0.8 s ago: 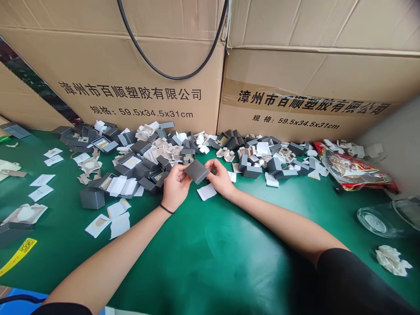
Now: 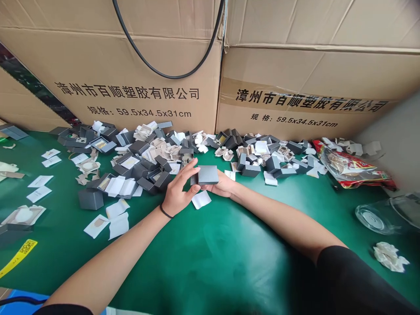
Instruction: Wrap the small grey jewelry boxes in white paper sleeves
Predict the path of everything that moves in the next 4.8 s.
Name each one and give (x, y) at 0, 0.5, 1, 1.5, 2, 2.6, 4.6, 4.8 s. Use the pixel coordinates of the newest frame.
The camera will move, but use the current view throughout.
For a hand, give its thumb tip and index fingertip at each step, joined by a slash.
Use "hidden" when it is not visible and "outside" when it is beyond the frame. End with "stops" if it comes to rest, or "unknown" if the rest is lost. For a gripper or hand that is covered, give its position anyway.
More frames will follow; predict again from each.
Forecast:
small grey jewelry box: (208, 175) (204, 172) (204, 171) (204, 171) (210, 159) (237, 143) hidden hidden
white paper sleeve: (201, 199) (201, 199) (201, 199) (201, 199) (201, 199) (201, 199) (200, 187) (202, 187)
unfolded grey jewelry box: hidden hidden hidden hidden hidden hidden (162, 173) (170, 178)
left hand: (200, 187)/(201, 168) (200, 184)/(203, 169) (199, 184)/(203, 169) (198, 185)/(204, 171) (208, 169)/(210, 156) (233, 152)/(239, 139) (139, 158)/(165, 160) (144, 158)/(171, 161)
right hand: (201, 179)/(201, 174) (194, 179)/(189, 174) (197, 179)/(194, 173) (197, 177)/(194, 170) (206, 168)/(205, 160) (246, 148)/(240, 142) (200, 185)/(202, 183) (202, 183)/(203, 184)

